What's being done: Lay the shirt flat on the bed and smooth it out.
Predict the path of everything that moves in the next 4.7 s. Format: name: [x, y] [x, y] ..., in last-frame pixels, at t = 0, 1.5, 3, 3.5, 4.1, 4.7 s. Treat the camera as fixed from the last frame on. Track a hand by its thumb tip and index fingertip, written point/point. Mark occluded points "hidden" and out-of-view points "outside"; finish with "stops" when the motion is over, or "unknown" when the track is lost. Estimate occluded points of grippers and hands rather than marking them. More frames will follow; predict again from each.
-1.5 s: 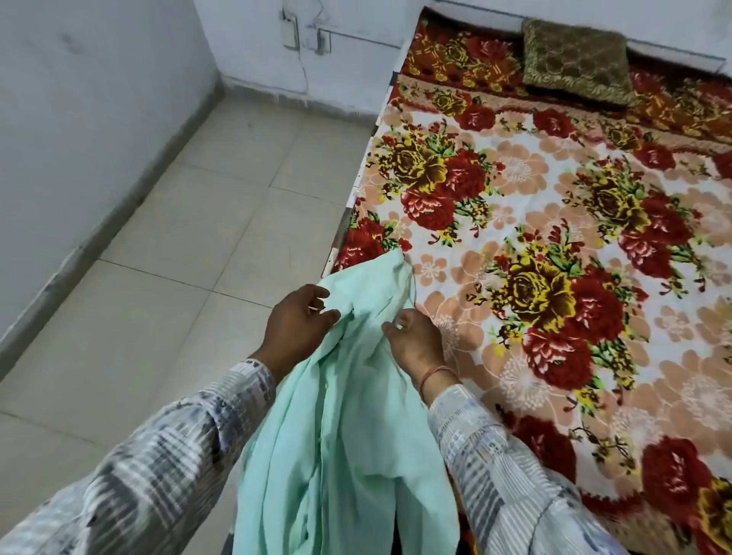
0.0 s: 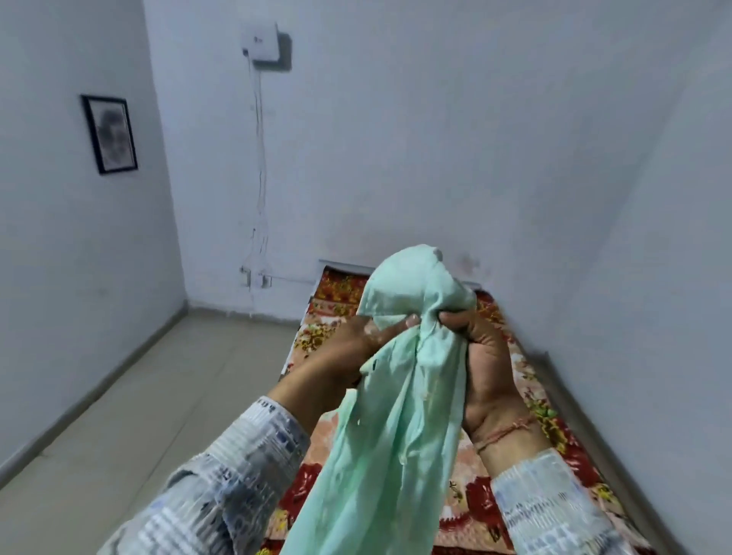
mint green button-up shirt: [395, 412] [586, 542] [477, 521] [403, 449] [392, 478] [392, 481]
left hand: [425, 327]/[424, 328] [542, 107]/[492, 136] [465, 291]/[435, 311] [400, 336]/[387, 351] [391, 399]/[383, 374] [384, 409]/[376, 393]
right hand: [441, 322]/[417, 308] outside [547, 323]/[573, 345] [439, 345]/[450, 357] [428, 401]/[434, 383] [420, 405]/[422, 396]

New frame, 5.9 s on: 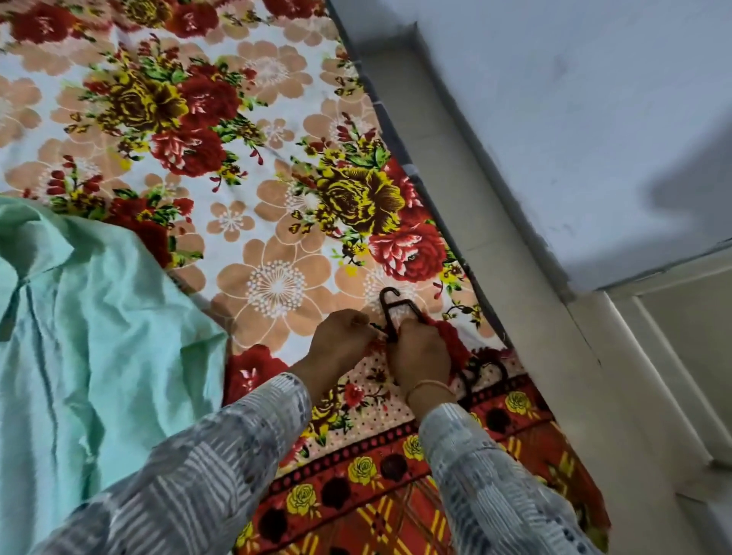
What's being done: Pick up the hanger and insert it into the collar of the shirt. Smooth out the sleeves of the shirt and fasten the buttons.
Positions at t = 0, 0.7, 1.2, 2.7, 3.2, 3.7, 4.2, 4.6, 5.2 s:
mint green button-up shirt: [80, 366] [80, 366] [124, 404] [82, 395] [85, 392] [75, 398] [71, 397] [101, 392] [133, 367]
black plastic hanger: [455, 360] [293, 299] [67, 321] outside outside outside outside outside outside
left hand: [381, 336]/[374, 335] [196, 269]/[215, 270] outside outside outside outside outside outside [44, 407]/[17, 432]
right hand: [399, 334]/[402, 328] [308, 281]/[346, 258] [98, 296]/[110, 316] [20, 230]/[22, 237] outside/[21, 280] [47, 215]/[50, 226] outside [116, 283]/[128, 273] [215, 237]/[232, 244]

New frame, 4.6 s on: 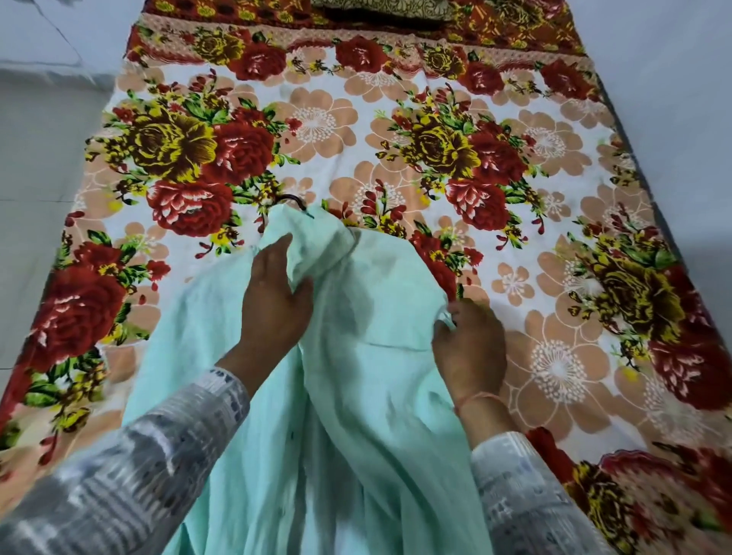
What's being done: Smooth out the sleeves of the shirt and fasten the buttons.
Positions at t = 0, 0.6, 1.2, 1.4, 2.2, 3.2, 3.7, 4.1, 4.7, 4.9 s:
mint green button-up shirt: [320, 400] [357, 397] [368, 390] [381, 400] [376, 446] [393, 492] [411, 530] outside outside outside
left hand: [307, 282]/[286, 239] [383, 438]/[362, 457] [430, 422]/[417, 429] [368, 395]/[375, 394] [440, 451]/[444, 442] [478, 509]/[477, 528] outside/[503, 536] outside outside outside
right hand: [443, 325]/[447, 316] [555, 312]/[552, 319] [410, 317]/[411, 291] [406, 322]/[402, 301] [541, 512]/[559, 494] outside [524, 554]/[530, 534] outside outside/[629, 552] outside

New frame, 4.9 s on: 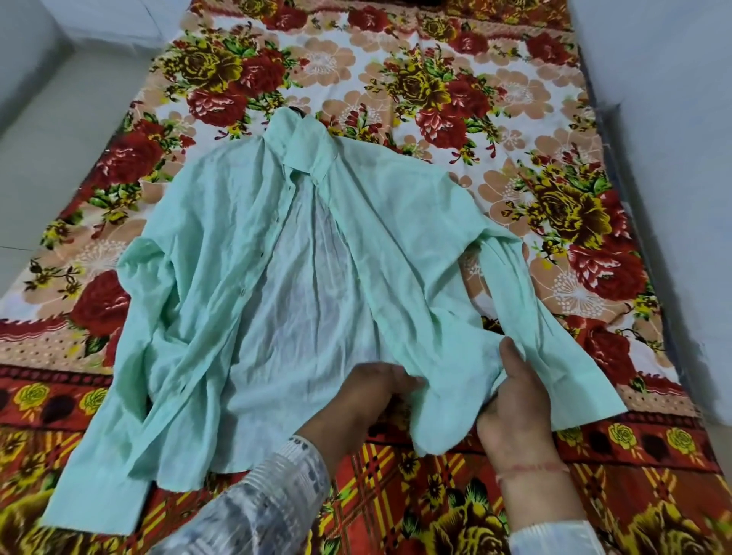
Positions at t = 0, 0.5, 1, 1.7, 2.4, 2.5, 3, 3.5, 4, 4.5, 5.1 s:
mint green button-up shirt: [320, 298] [326, 293] [332, 292] [327, 297] [310, 320] [312, 320] [322, 285] [296, 241] [290, 227] [279, 240] [276, 227]
left hand: [423, 380]/[407, 386] [403, 346]/[395, 365] [399, 339]/[403, 339] [332, 390]/[338, 348] [289, 475]/[271, 454] [287, 479]/[254, 461] [307, 327]/[283, 324] [310, 254]/[299, 262] [307, 227]/[304, 245] [274, 244]/[263, 238] [237, 271]/[233, 268]
right hand: [503, 339]/[490, 333] [517, 337]/[494, 330] [511, 348]/[488, 322] [458, 398]/[470, 365] [503, 439]/[509, 436] [488, 439]/[503, 424] [390, 273]/[387, 262] [315, 209]/[327, 204] [306, 155]/[300, 161] [285, 181]/[281, 174] [263, 254]/[275, 247]

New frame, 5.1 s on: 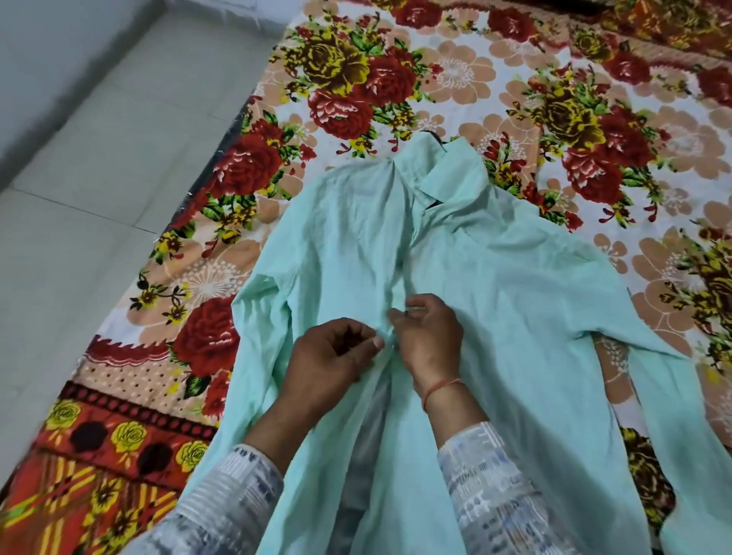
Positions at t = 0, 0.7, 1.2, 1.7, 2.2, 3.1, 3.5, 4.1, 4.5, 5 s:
mint green button-up shirt: [417, 292] [424, 357] [409, 392] [395, 396] [383, 402] [398, 374] [422, 379] [425, 367] [425, 375] [413, 375]
left hand: [374, 344]/[370, 341] [258, 441]/[256, 378] [267, 499]/[270, 438] [174, 542]/[189, 522] [338, 498]/[340, 480] [347, 491]/[331, 474] [375, 509]/[376, 507] [386, 504]/[378, 485] [381, 495]/[377, 504] [362, 493]/[361, 500]
right hand: [391, 316]/[401, 306] [367, 428]/[367, 422] [334, 503]/[317, 504] [382, 507]/[375, 519] [308, 539]/[306, 537] [376, 479]/[377, 492] [401, 523]/[398, 526] [408, 521]/[407, 530] [432, 511]/[428, 513] [413, 499]/[410, 502]

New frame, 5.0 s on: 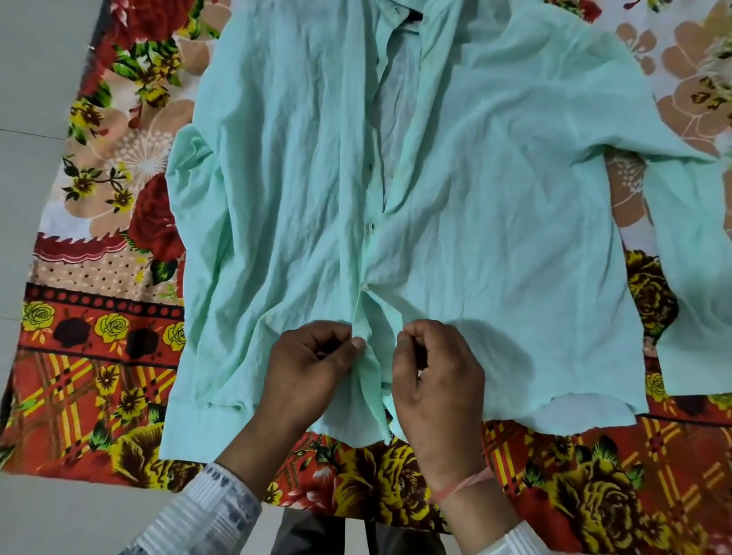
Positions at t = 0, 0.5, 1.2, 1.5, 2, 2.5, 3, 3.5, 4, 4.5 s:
mint green button-up shirt: [395, 217] [385, 221] [381, 222] [379, 227] [385, 221] [391, 215] [387, 219] [382, 215] stops
left hand: [355, 342]/[355, 347] [349, 355]/[352, 340] [354, 354]/[353, 335] [361, 353]/[353, 329] [332, 320]/[326, 297] [347, 295]/[345, 283] [331, 296]/[332, 278] [336, 295]/[336, 280] [349, 294]/[345, 281] [356, 299]/[350, 280]
right hand: [405, 336]/[402, 339] [372, 352]/[369, 349] [371, 345]/[362, 342] [366, 345]/[361, 340] [360, 369]/[347, 357] [364, 292]/[360, 284] [356, 302]/[360, 294] [361, 289]/[354, 294] [365, 292]/[355, 299] [365, 295]/[352, 295]

